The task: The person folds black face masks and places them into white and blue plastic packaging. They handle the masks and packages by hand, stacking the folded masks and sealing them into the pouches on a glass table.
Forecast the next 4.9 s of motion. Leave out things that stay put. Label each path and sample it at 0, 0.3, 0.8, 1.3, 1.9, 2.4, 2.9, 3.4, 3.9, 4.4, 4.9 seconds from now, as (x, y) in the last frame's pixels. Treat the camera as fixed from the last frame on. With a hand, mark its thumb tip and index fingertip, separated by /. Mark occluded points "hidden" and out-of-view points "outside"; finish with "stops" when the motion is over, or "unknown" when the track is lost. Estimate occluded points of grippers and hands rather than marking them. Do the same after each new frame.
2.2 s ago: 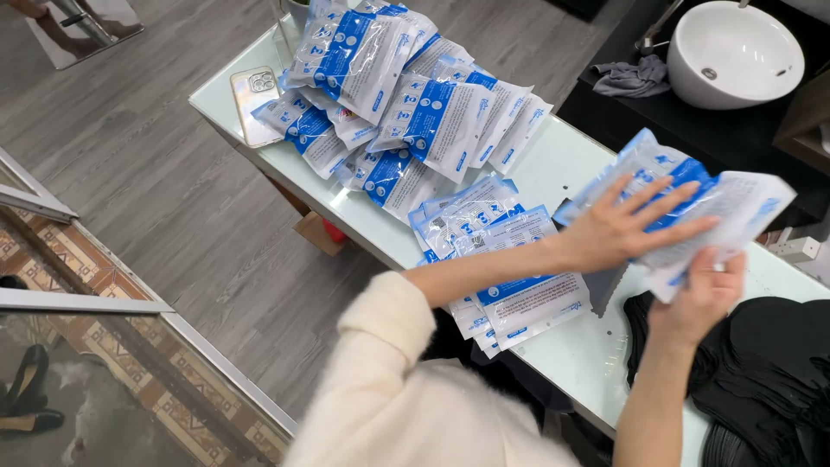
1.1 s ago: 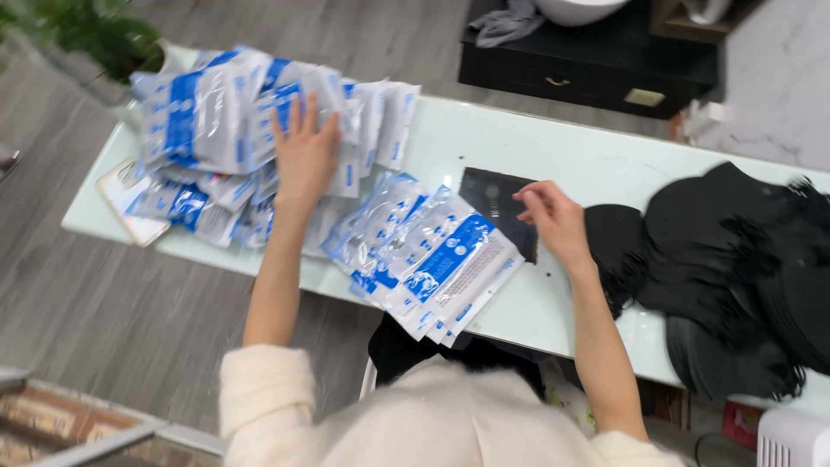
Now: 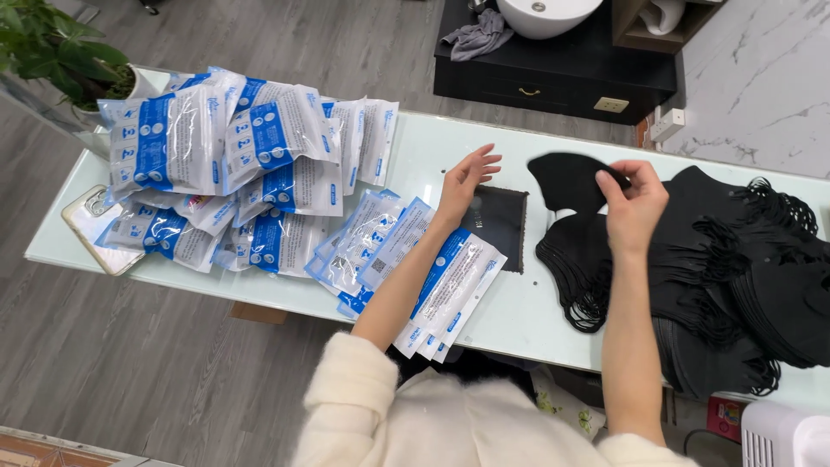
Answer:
bunch of folded black masks: (571, 180) (502, 177) (501, 178) (495, 172) (511, 170) (518, 194) (501, 181) (496, 175) (502, 173) (514, 196) (514, 202)
black face mask: hidden hidden (575, 251) (578, 229) (507, 212) (518, 197) hidden hidden hidden hidden hidden
black face mask: hidden hidden hidden hidden hidden hidden (569, 255) (572, 252) (524, 215) (514, 196) (515, 202)
left hand: (480, 158)/(493, 143) (489, 171)/(510, 167) (497, 174)/(506, 173) (491, 169)/(505, 177) (487, 160)/(515, 181) (518, 204)/(528, 198) (502, 187)/(507, 179) (503, 185)/(500, 174) (486, 173)/(505, 188) (518, 214)/(523, 188) (520, 231)/(527, 206)
right hand: (599, 171)/(613, 166) (531, 165)/(540, 163) (575, 216)/(579, 194) (591, 205)/(600, 199) (535, 198)/(540, 188) (549, 188)/(553, 168) (562, 210)/(564, 190) (579, 230)/(583, 222) (551, 202)/(555, 177) (547, 189)/(547, 175) (546, 189)/(541, 174)

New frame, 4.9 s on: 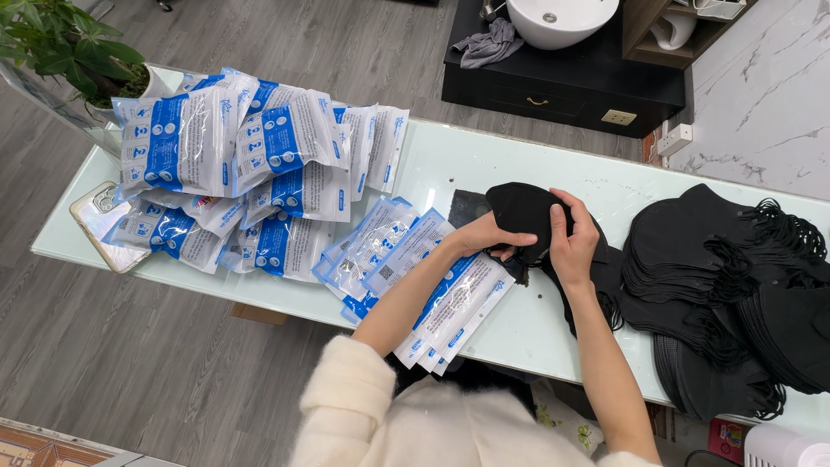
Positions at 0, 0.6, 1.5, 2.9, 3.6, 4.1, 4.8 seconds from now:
bunch of folded black masks: (524, 214) (496, 178) (522, 197) (502, 182) (521, 191) (532, 216) (514, 198)
black face mask: hidden (564, 230) (526, 223) hidden hidden hidden hidden
black face mask: hidden hidden hidden (561, 234) (530, 228) (532, 216) hidden
left hand: (527, 243)/(535, 217) (506, 190)/(501, 174) (484, 174)/(532, 196) (503, 185)/(509, 180) (483, 179)/(534, 200) (529, 244)/(540, 217) (519, 208)/(521, 199)
right hand: (557, 203)/(552, 188) (575, 237)/(601, 230) (550, 214)/(553, 209) (573, 241)/(594, 238) (567, 212)/(569, 207) (568, 204)/(567, 197) (573, 278)/(576, 239)

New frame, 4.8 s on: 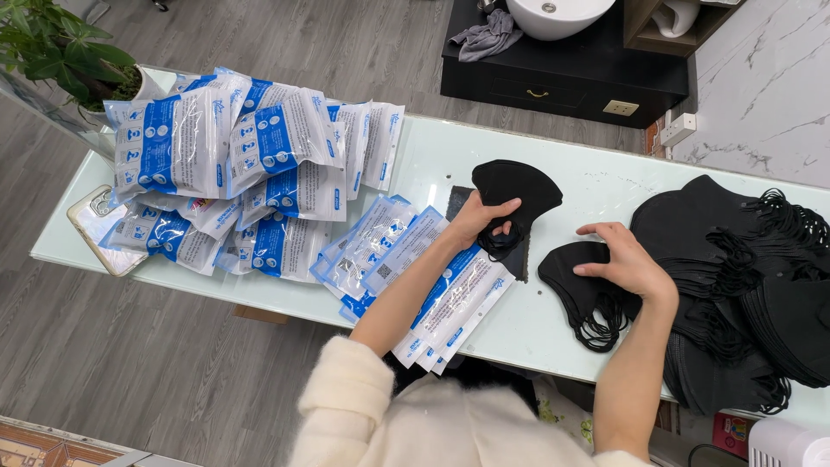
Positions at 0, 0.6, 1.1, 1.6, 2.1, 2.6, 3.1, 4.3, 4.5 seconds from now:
bunch of folded black masks: (515, 193) (509, 187) (499, 177) (516, 191) (504, 182) (503, 182) (504, 182) (531, 214) (527, 212)
small pile of black masks: (584, 282) (579, 227) (568, 238) stops
black face mask: hidden (580, 217) (597, 213) (557, 211) hidden hidden hidden hidden hidden
black face mask: hidden hidden hidden hidden (564, 218) (562, 218) (563, 217) (531, 214) (527, 212)
left hand: (520, 204)/(522, 195) (516, 196)/(517, 189) (502, 174)/(509, 187) (517, 182)/(532, 195) (500, 178)/(514, 192) (498, 178)/(513, 191) (498, 178)/(514, 191) (533, 237)/(543, 224) (530, 226)/(536, 225)
right hand: (576, 274)/(579, 234) (598, 216)/(605, 196) (624, 202)/(633, 196) (591, 199)/(602, 197) (567, 217)/(588, 201) (565, 217)/(586, 201) (567, 219)/(588, 205) (560, 199)/(554, 185) (561, 199)/(553, 182)

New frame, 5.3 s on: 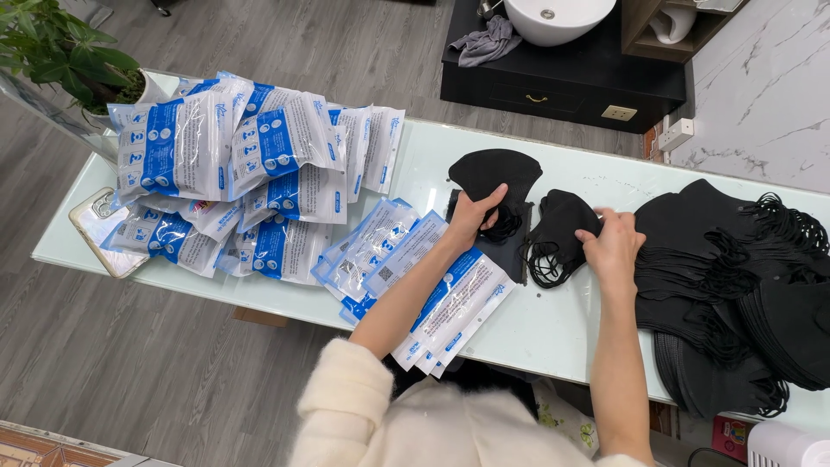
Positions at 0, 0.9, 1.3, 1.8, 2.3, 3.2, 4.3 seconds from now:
bunch of folded black masks: (497, 180) (525, 204) (523, 201) (512, 194) (502, 185) (522, 196) (518, 200)
black face mask: (565, 221) (530, 219) (523, 201) hidden hidden hidden hidden
black face mask: hidden hidden hidden hidden (567, 227) (531, 214) (518, 200)
left hand: (503, 187)/(507, 184) (489, 180)/(532, 196) (523, 216)/(528, 203) (517, 208)/(516, 190) (508, 198)/(502, 181) (518, 192)/(524, 195) (522, 218)/(518, 200)
right hand: (578, 235)/(597, 215) (551, 207)/(556, 196) (552, 204)/(570, 182) (587, 199)/(587, 186) (586, 234)/(606, 221) (564, 204)/(565, 202) (576, 200)/(581, 181)

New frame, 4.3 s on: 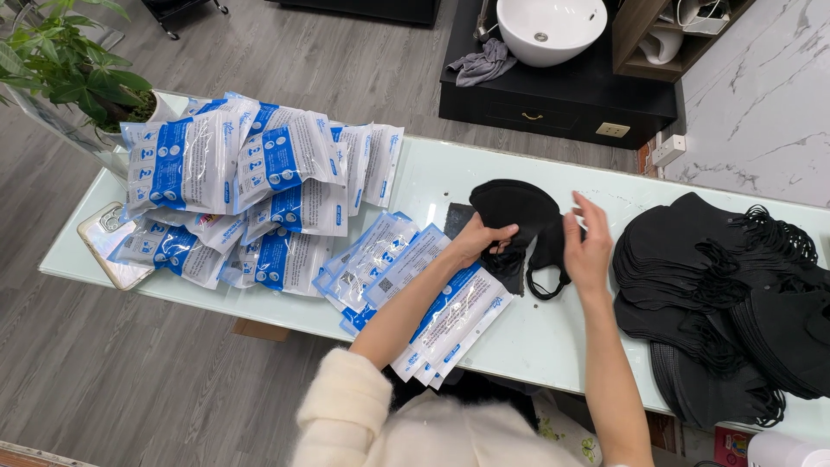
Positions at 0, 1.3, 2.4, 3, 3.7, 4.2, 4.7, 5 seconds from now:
bunch of folded black masks: (514, 213) (486, 193) (493, 195) (520, 215) (532, 225) (522, 220) (507, 204) (499, 198)
small pile of black masks: (550, 252) (570, 222) (570, 237) stops
black face mask: hidden (572, 221) (623, 221) (555, 229) (535, 225) (522, 220) hidden hidden
left hand: (518, 229)/(514, 213) (491, 189)/(491, 192) (491, 185)/(512, 210) (539, 208)/(521, 211) (533, 231)/(547, 223) (529, 233)/(534, 215) (510, 210)/(513, 202) (509, 211)/(504, 193)
right hand: (569, 211)/(574, 193) (592, 218)/(603, 214) (655, 221)/(658, 216) (586, 220)/(587, 216) (562, 215)/(567, 215) (537, 225)/(563, 194) (547, 232)/(577, 192) (576, 234)/(596, 210)

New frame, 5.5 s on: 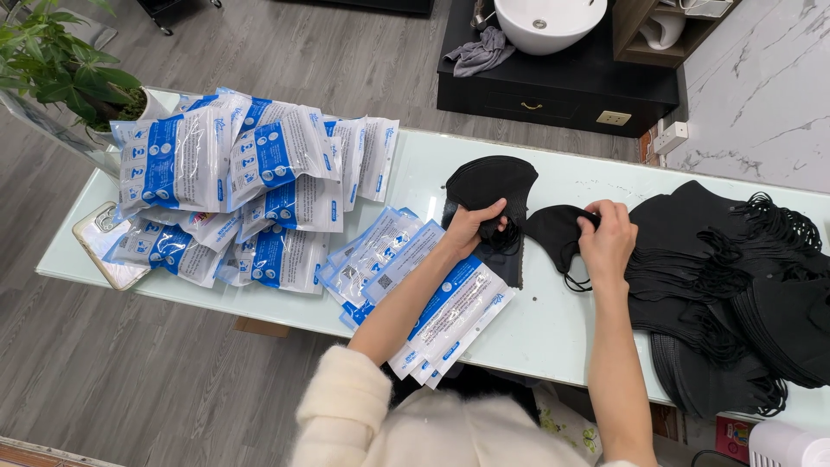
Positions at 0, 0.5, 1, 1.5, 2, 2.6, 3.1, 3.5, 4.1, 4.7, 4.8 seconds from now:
bunch of folded black masks: (493, 188) (491, 187) (517, 204) (522, 214) (518, 215) (499, 194) (489, 189) (492, 191) (518, 215) stops
thick stack of black masks: (667, 246) (667, 246) (667, 246) (667, 246) (667, 246) (667, 246) (667, 246) (667, 246) (667, 246) (645, 242) (629, 242)
black face mask: (559, 230) (598, 200) (527, 215) (522, 214) (518, 215) hidden hidden hidden hidden hidden hidden
black face mask: hidden (562, 228) (562, 228) (562, 228) (562, 228) (562, 228) (553, 222) (545, 217) (519, 216) hidden hidden
left hand: (505, 203)/(499, 186) (502, 199)/(495, 183) (482, 186)/(529, 196) (530, 242)/(536, 227) (526, 235)/(523, 210) (510, 206)/(497, 187) (500, 198)/(489, 184) (489, 184)/(498, 188) (525, 234)/(528, 218) (528, 224)/(527, 225) (529, 223)/(526, 227)
right hand: (580, 219)/(589, 213) (636, 199)/(651, 199) (564, 207)/(573, 206) (557, 203)/(564, 198) (546, 207)/(550, 187) (570, 227)/(593, 207) (581, 218)/(586, 209) (583, 212)/(585, 204) (554, 209)/(559, 195) (667, 233)/(693, 226) (651, 234)/(670, 238)

